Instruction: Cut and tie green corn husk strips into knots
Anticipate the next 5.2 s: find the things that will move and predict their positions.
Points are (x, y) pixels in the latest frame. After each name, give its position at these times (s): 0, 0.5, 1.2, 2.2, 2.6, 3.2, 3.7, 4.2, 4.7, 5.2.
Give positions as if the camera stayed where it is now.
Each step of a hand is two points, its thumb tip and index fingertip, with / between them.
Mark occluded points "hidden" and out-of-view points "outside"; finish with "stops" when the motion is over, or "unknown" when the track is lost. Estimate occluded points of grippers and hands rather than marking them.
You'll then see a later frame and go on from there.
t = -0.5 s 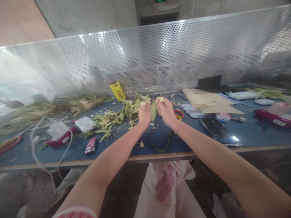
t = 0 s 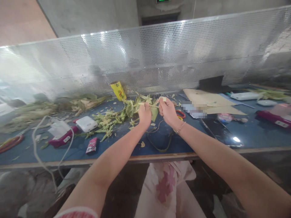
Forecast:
right hand: (159, 98)/(160, 103) (162, 96)/(163, 102) (165, 96)/(169, 102) (161, 108)/(159, 109) (160, 109)/(160, 112) (158, 110)/(158, 113) (161, 105)/(159, 103) (158, 107)/(157, 111) (158, 108)/(157, 112) (156, 110)/(158, 109)

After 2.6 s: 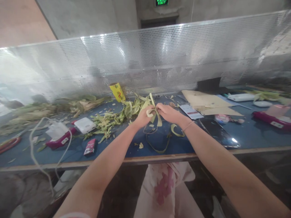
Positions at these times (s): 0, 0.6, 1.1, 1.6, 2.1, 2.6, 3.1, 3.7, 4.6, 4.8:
left hand: (155, 112)/(155, 113) (154, 112)/(152, 113) (153, 107)/(150, 110) (155, 113)/(155, 113) (155, 111)/(156, 114) (154, 110)/(153, 109) (154, 112)/(152, 112) (157, 113)/(155, 112) (152, 108)/(153, 107) (152, 111)/(153, 111)
right hand: (158, 111)/(158, 113) (157, 111)/(156, 115) (160, 106)/(157, 105) (157, 109)/(156, 112) (156, 110)/(156, 113) (155, 111)/(156, 111) (156, 112)/(156, 113) (158, 112)/(158, 114) (160, 106)/(158, 105) (154, 111)/(157, 114)

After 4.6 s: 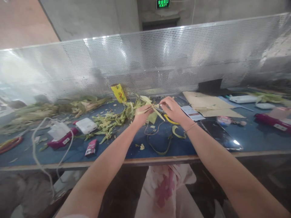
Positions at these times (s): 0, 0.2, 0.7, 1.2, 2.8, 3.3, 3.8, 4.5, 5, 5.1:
green corn husk strips: (154, 108) (154, 110) (154, 111) (154, 112) (157, 112) (157, 111) (158, 113) (156, 112) stops
left hand: (154, 109)/(155, 107) (154, 112)/(155, 112) (153, 113)/(156, 114) (157, 114)/(157, 114) unknown
right hand: (162, 107)/(160, 106) (156, 112)/(158, 115) (158, 112)/(157, 115) (157, 112)/(159, 116) (159, 108)/(158, 100) (161, 107)/(160, 106) (159, 108)/(158, 108) (161, 109)/(156, 111) (157, 114)/(155, 111) (158, 112)/(156, 112)

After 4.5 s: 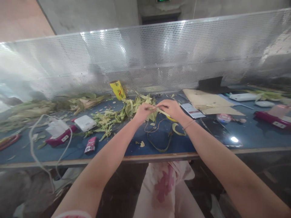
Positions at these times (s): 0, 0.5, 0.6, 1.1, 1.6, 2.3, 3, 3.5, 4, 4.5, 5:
right hand: (160, 106)/(156, 108) (157, 111)/(155, 109) (157, 110)/(156, 109) (158, 107)/(156, 109) (159, 108)/(156, 110) (156, 107)/(158, 110) (157, 106)/(159, 110) (159, 104)/(160, 103) (158, 105)/(155, 103) (162, 103)/(161, 106) (160, 102)/(158, 102)

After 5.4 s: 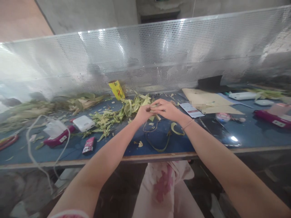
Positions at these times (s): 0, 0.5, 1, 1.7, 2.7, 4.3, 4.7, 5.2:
green corn husk strips: (155, 114) (156, 115) (155, 111) (155, 110) (154, 109) (156, 109) (154, 108) (154, 107)
left hand: (158, 113)/(156, 112) (159, 115)/(156, 115) (156, 111)/(153, 108) (157, 109)/(153, 110) (154, 108)/(152, 110) (154, 110)/(153, 111) (152, 107)/(150, 109) (152, 105)/(149, 107)
right hand: (154, 111)/(150, 111) (156, 111)/(153, 112) (158, 108)/(157, 109) (158, 109)/(157, 110) (159, 105)/(157, 105) (161, 103)/(158, 101) (157, 103)/(156, 101) (158, 102)/(158, 98)

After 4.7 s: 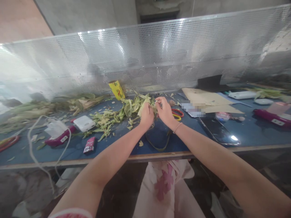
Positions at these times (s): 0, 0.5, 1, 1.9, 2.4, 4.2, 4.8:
left hand: (153, 107)/(150, 109) (152, 104)/(149, 106) (150, 104)/(147, 105) (141, 98)/(148, 106) (147, 100)/(149, 108) (156, 104)/(153, 108) (153, 100)/(148, 104)
right hand: (157, 103)/(156, 101) (158, 101)/(158, 97) (161, 98)/(162, 94) (162, 99)/(162, 95) (158, 100)/(159, 96) (160, 99)/(161, 103) (161, 97)/(163, 101)

